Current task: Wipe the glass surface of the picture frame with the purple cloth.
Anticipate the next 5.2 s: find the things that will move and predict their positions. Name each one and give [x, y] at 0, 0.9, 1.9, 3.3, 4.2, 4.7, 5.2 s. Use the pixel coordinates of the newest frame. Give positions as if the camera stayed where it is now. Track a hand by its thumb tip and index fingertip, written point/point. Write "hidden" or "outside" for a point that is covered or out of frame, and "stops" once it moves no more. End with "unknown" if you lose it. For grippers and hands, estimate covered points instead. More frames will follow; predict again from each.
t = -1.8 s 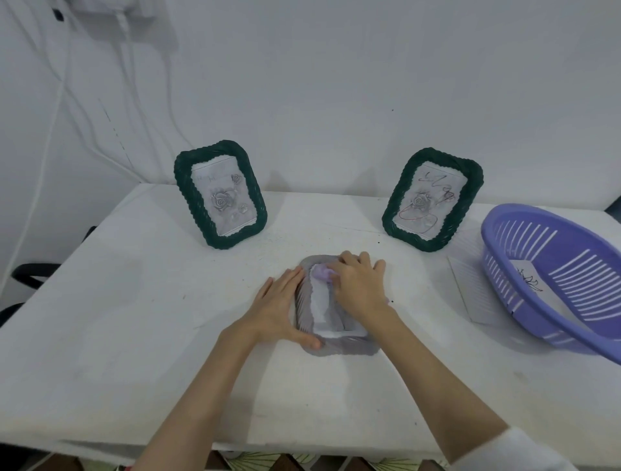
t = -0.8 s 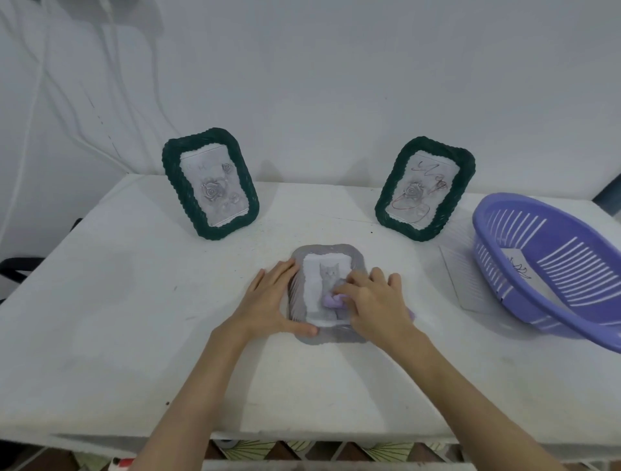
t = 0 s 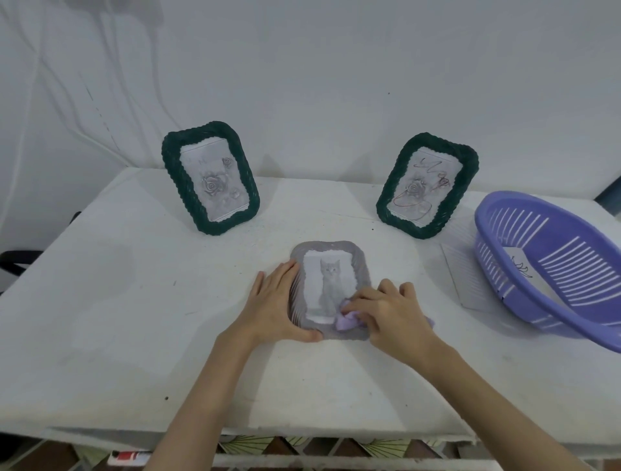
grey picture frame with cat drawing: [331, 289] [331, 291] [335, 292] [336, 291] [344, 240] [337, 207] [327, 160]
purple cloth: [347, 320] [342, 303] [391, 312] [227, 282] stops
left hand: [323, 337]/[298, 258] [321, 339]/[298, 259] [329, 326]/[300, 258] [312, 297]/[298, 264] [322, 262]/[305, 202] [315, 229]/[293, 174] [305, 192]/[296, 127]
right hand: [371, 324]/[351, 318] [355, 294]/[330, 289] [386, 303]/[363, 274] [356, 294]/[371, 256] [363, 261]/[387, 205] [358, 225]/[391, 160] [337, 188]/[361, 130]

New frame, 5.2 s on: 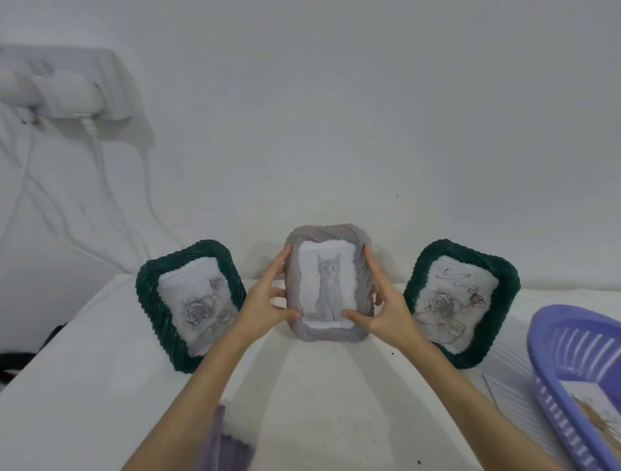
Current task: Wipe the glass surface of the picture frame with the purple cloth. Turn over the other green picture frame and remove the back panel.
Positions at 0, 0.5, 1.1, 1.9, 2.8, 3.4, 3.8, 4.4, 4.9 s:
green picture frame: [460, 303] [460, 303] [460, 303] [455, 305] [420, 353] [386, 438] outside stops
brown cardboard back panel: hidden hidden hidden hidden hidden [386, 452] outside stops
white paper with grey rose drawing: [455, 304] [455, 304] [455, 304] [450, 304] [423, 363] hidden hidden hidden hidden
left hand: [305, 317]/[293, 244] [304, 303]/[295, 242] [297, 318]/[290, 262] [423, 325]/[421, 276] [404, 391]/[388, 319] [355, 405]/[331, 330] [321, 436]/[299, 381] [305, 405]/[298, 380] [310, 401]/[307, 382]
right hand: [344, 312]/[367, 246] [336, 300]/[362, 241] [343, 321]/[368, 266] [466, 329]/[506, 288] [424, 300]/[440, 283] [420, 367]/[404, 337] [369, 406]/[365, 380] [373, 410]/[370, 386] [372, 401]/[369, 389]

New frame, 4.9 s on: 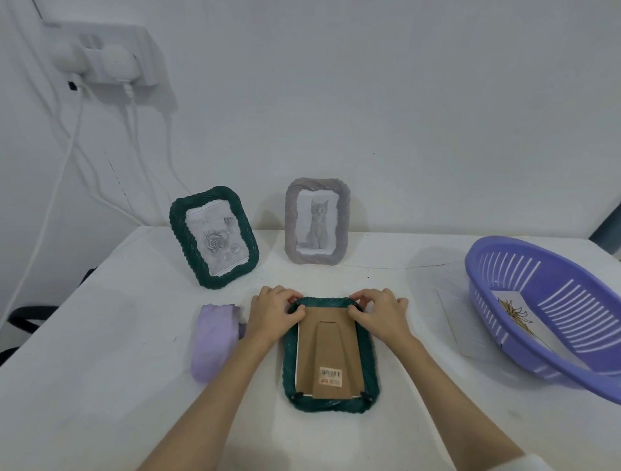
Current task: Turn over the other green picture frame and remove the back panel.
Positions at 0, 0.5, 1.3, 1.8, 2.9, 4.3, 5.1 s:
green picture frame: [330, 353] [327, 350] [328, 343] [326, 344] [327, 344] [348, 340] [351, 341]
brown cardboard back panel: [329, 353] [326, 349] [326, 341] [325, 340] [326, 342] [269, 332] [272, 332]
left hand: [304, 303]/[302, 294] [304, 295]/[299, 293] [329, 384]/[314, 336] [313, 405]/[299, 382] [332, 376]/[316, 349] [269, 373]/[256, 312] [343, 364]/[328, 319]
right hand: [350, 302]/[348, 295] [348, 295]/[348, 295] [343, 402]/[345, 343] [350, 408]/[359, 384] [336, 384]/[335, 353] [365, 333]/[374, 313] [352, 335]/[369, 313]

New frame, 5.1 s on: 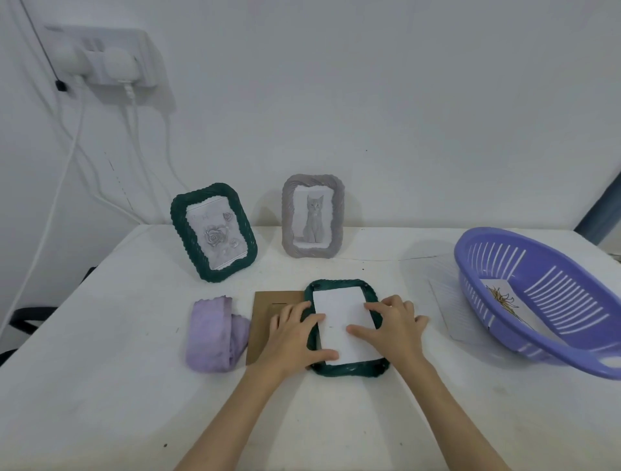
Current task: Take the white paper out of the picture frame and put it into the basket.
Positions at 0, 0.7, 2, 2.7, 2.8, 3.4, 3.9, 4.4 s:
white paper with grey rose drawing: [345, 324] [350, 323] [442, 298] [467, 318] stops
picture card with tan plant drawing: [506, 303] [506, 303] [506, 303] [506, 303] [506, 303] [507, 300] [520, 275] [485, 261]
left hand: [339, 349]/[324, 308] [341, 352]/[323, 306] [432, 305]/[422, 275] [440, 270]/[439, 270] [459, 268]/[445, 259] [498, 294]/[470, 252] [490, 284]/[468, 252] [484, 267]/[450, 224]
right hand: [348, 322]/[364, 301] [360, 311]/[373, 300] [487, 296]/[481, 275] [485, 295]/[481, 277] [491, 294]/[488, 275] [514, 310]/[532, 266] [529, 277]/[546, 256] [498, 269]/[494, 273]

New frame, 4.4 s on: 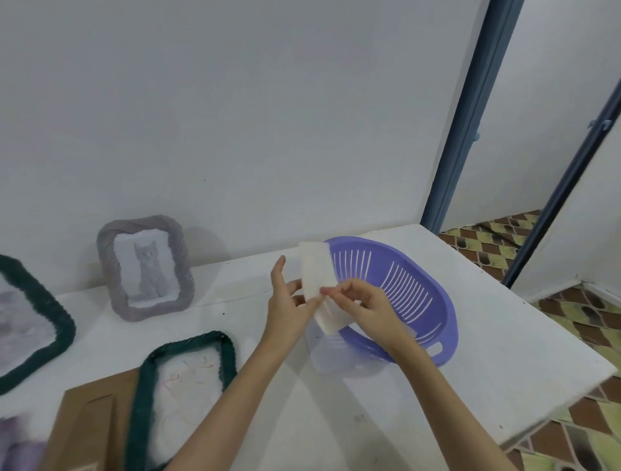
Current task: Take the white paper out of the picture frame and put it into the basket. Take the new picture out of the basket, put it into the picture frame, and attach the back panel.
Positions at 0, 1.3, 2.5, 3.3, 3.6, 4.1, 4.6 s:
brown cardboard back panel: [91, 425] [91, 425] [77, 406] [182, 399] [185, 399] [189, 398] [191, 401]
picture card with tan plant drawing: [322, 286] [186, 395] [188, 401] hidden hidden hidden hidden
left hand: [322, 293]/[286, 253] [165, 434]/[164, 378] [90, 388]/[47, 387] [159, 406]/[163, 359] [163, 407]/[166, 358] [165, 411]/[162, 366] [166, 414]/[170, 375]
right hand: [333, 293]/[330, 298] [213, 425]/[206, 380] [202, 387]/[211, 345] [208, 417]/[201, 376] [211, 411]/[205, 372] [213, 410]/[209, 375] [214, 412]/[211, 386]

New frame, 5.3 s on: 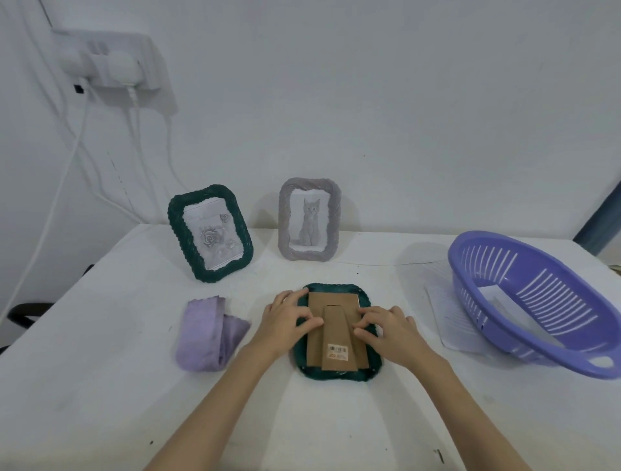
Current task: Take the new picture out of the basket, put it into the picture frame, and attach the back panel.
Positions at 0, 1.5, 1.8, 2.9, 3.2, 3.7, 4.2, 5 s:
left hand: [323, 320]/[315, 326] [312, 300]/[313, 285] [312, 302]/[313, 290] [346, 357]/[333, 314] [347, 358]/[333, 315] [320, 354]/[319, 324] [317, 372]/[318, 334] [325, 342]/[297, 308]
right hand: [353, 329]/[353, 330] [357, 297]/[355, 289] [356, 297]/[355, 288] [359, 368]/[359, 350] [356, 361]/[359, 352] [345, 363]/[347, 334] [342, 360]/[346, 334] [349, 341]/[369, 301]

